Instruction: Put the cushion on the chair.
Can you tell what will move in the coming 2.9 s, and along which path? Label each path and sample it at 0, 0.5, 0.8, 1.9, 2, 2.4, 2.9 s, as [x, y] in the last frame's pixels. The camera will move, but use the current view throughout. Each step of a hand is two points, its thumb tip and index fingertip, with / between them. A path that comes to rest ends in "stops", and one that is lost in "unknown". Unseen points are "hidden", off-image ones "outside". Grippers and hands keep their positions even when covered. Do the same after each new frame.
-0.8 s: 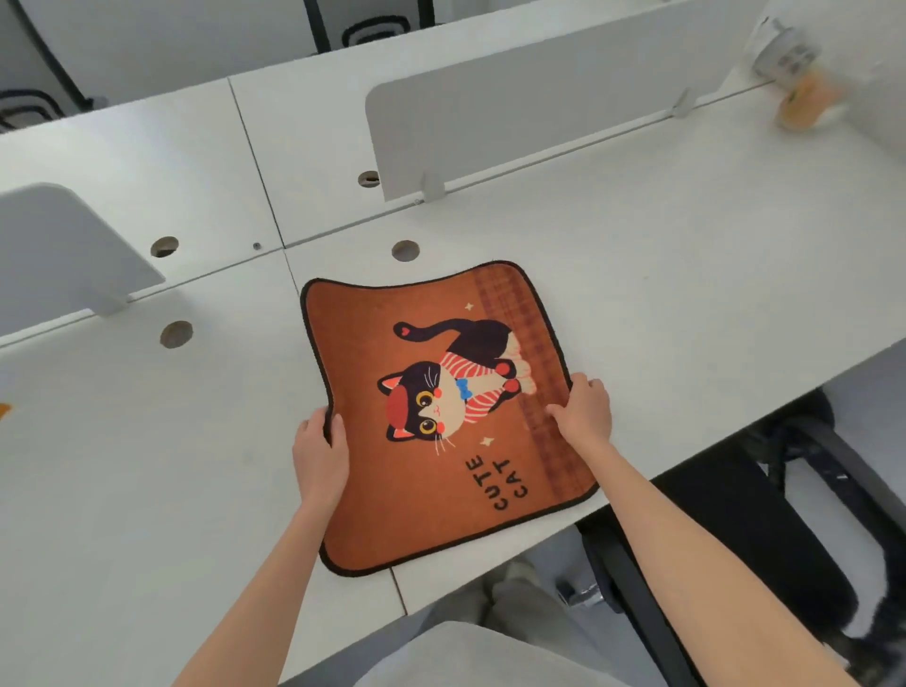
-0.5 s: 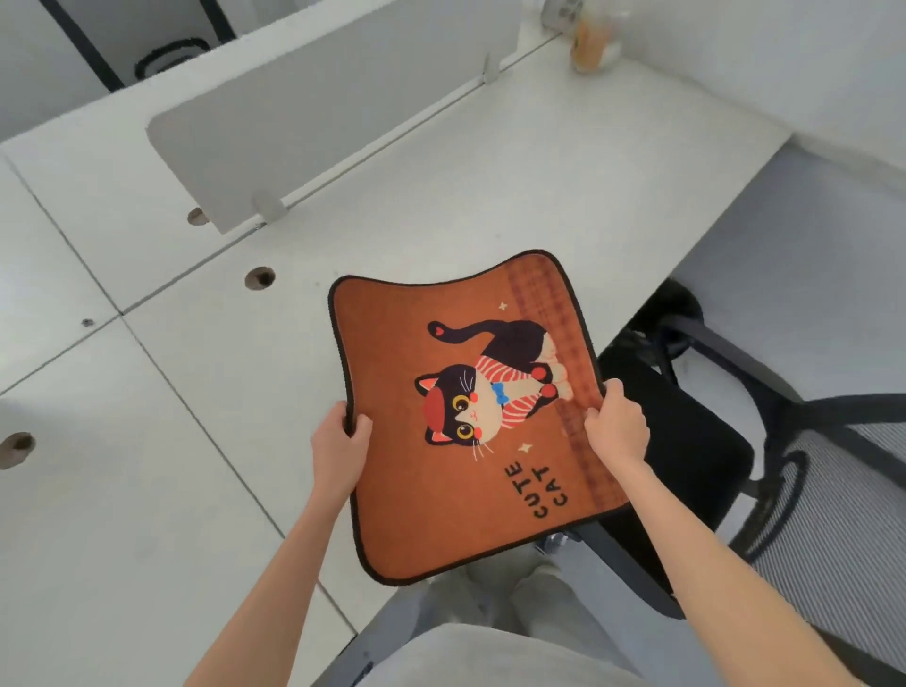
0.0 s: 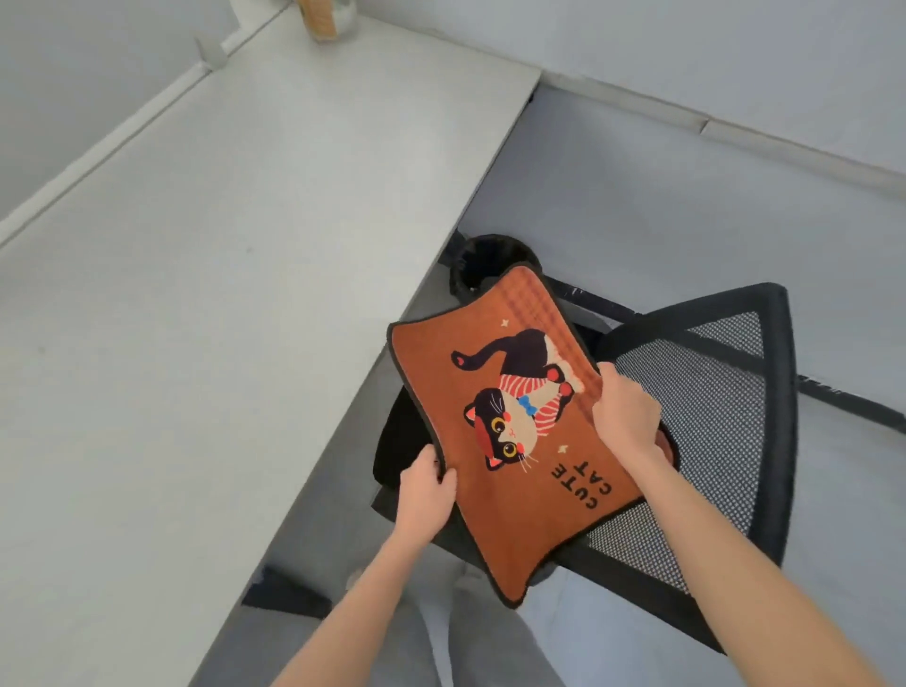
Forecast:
orange cat-print cushion: [521, 428] [494, 412] [487, 418] [483, 396] [482, 390] [478, 407] [481, 414]
left hand: [450, 463]/[452, 458] [457, 458]/[454, 456] [446, 473]/[445, 487] [434, 418]/[435, 426] [442, 440]/[443, 446] [445, 445]/[444, 444] [403, 409]/[393, 403]
right hand: [598, 385]/[601, 372] [541, 356]/[534, 347] [525, 420]/[531, 403] [548, 380]/[549, 362] [542, 353]/[538, 333] [520, 414]/[523, 398] [544, 462]/[567, 450]

